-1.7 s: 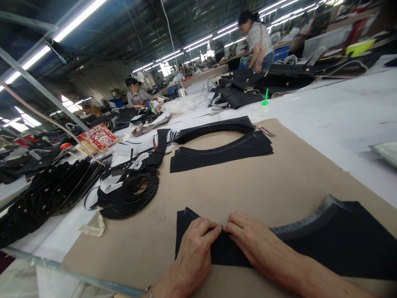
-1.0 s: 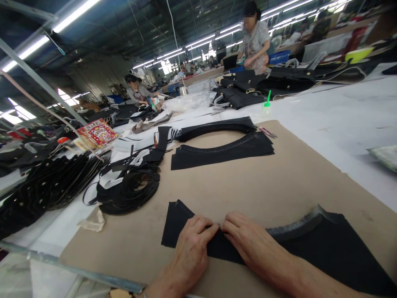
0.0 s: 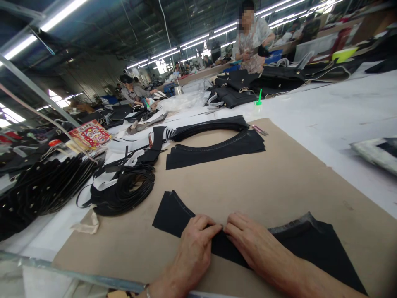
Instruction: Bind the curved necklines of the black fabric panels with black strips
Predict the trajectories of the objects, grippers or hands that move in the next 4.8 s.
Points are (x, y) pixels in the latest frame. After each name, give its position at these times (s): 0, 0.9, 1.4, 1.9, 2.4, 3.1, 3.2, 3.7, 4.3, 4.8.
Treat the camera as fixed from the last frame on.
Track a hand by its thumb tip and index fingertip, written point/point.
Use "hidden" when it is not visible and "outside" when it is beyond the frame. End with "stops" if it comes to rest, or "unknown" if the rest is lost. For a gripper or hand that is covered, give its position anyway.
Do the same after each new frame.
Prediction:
black curved fabric panel: (231, 247) (232, 252) (233, 256) (238, 259) (237, 260) (236, 259) (237, 259) (234, 258) (229, 254) (226, 252)
left hand: (207, 230)/(222, 227) (211, 240)/(222, 236) (222, 252)/(233, 236) (229, 250)/(239, 236) (233, 255)/(240, 239) (230, 253)/(243, 240) (231, 253)/(245, 240) (243, 256)/(256, 243) (253, 251)/(269, 250) (259, 268)/(276, 253)
right hand: (233, 235)/(226, 242) (246, 243)/(245, 253) (244, 243)/(238, 250) (258, 249)/(255, 257) (251, 250)/(244, 253) (261, 250)/(256, 258) (264, 253)/(260, 260) (265, 254)/(258, 258) (274, 258)/(270, 258) (291, 259)/(289, 267)

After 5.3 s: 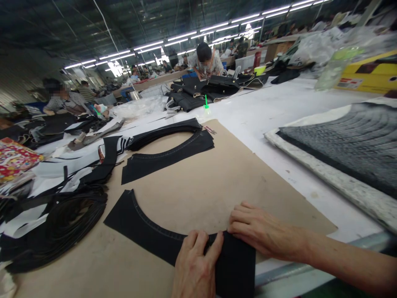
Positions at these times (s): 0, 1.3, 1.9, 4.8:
black curved fabric panel: (176, 251) (177, 251) (176, 252) (199, 148)
left hand: (205, 252)/(223, 233) (217, 249)/(234, 230) (226, 251)/(232, 231) (247, 176)/(257, 172)
right hand: (236, 233)/(237, 241) (262, 228)/(239, 226) (272, 237)/(241, 228) outside

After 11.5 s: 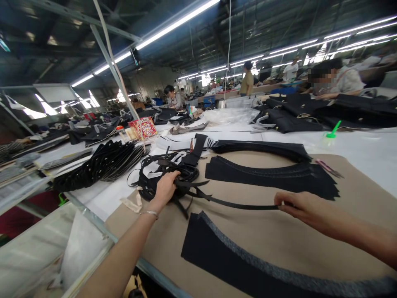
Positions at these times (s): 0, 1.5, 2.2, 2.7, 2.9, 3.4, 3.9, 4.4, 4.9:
narrow black binding strip: (239, 206) (313, 283) (292, 284) (286, 278) stops
left hand: (179, 180)/(179, 175) (281, 259)/(288, 278) (267, 268)/(270, 274) (263, 265)/(267, 272) (263, 265)/(267, 272) (263, 265)/(268, 271) (263, 264)/(266, 270) stops
right hand: (280, 204)/(279, 210) outside (316, 286)/outside (307, 279)/(314, 297) (304, 280)/(313, 296) (304, 278)/(311, 295) (305, 278)/(312, 295) (305, 278)/(311, 295) (302, 276)/(312, 296)

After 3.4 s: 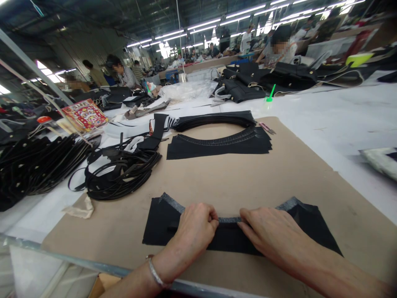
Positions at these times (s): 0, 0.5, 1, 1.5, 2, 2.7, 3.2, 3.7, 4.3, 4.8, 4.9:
left hand: (214, 222)/(218, 225) (214, 221)/(217, 225) (214, 221)/(218, 224) (212, 222)/(218, 226) (210, 221)/(218, 224) (210, 221)/(217, 224) (208, 221)/(212, 214) (219, 237)/(236, 229) (219, 240)/(243, 228) (225, 235)/(248, 226) (226, 235)/(249, 226)
right hand: (244, 220)/(248, 230) (244, 220)/(248, 230) (244, 219)/(248, 229) (242, 219)/(248, 230) (239, 220)/(245, 230) (239, 222)/(244, 226) (239, 223)/(247, 227) (239, 222)/(247, 226) (277, 216)/(286, 225) (274, 216)/(282, 224) (273, 217)/(281, 222)

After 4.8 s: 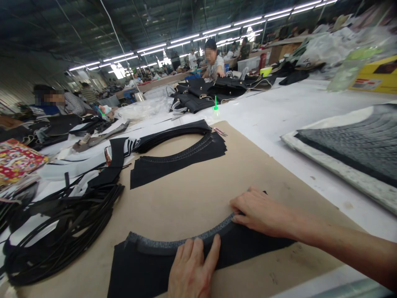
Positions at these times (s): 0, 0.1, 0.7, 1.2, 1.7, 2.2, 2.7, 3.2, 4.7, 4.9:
left hand: (199, 255)/(218, 235) (200, 254)/(218, 235) (213, 244)/(227, 230) (216, 241)/(230, 229) (218, 241)/(229, 228) (217, 242)/(230, 229) (219, 243)/(231, 228) (205, 264)/(215, 248) (156, 246)/(161, 248) (152, 245)/(156, 248)
right hand: (236, 215)/(243, 220) (236, 216)/(243, 218) (253, 202)/(253, 202) (254, 203)/(257, 203) (255, 198)/(256, 199) (253, 194)/(257, 200) (253, 194)/(257, 196) (224, 243)/(206, 246) (231, 248)/(205, 245) (233, 247)/(206, 245)

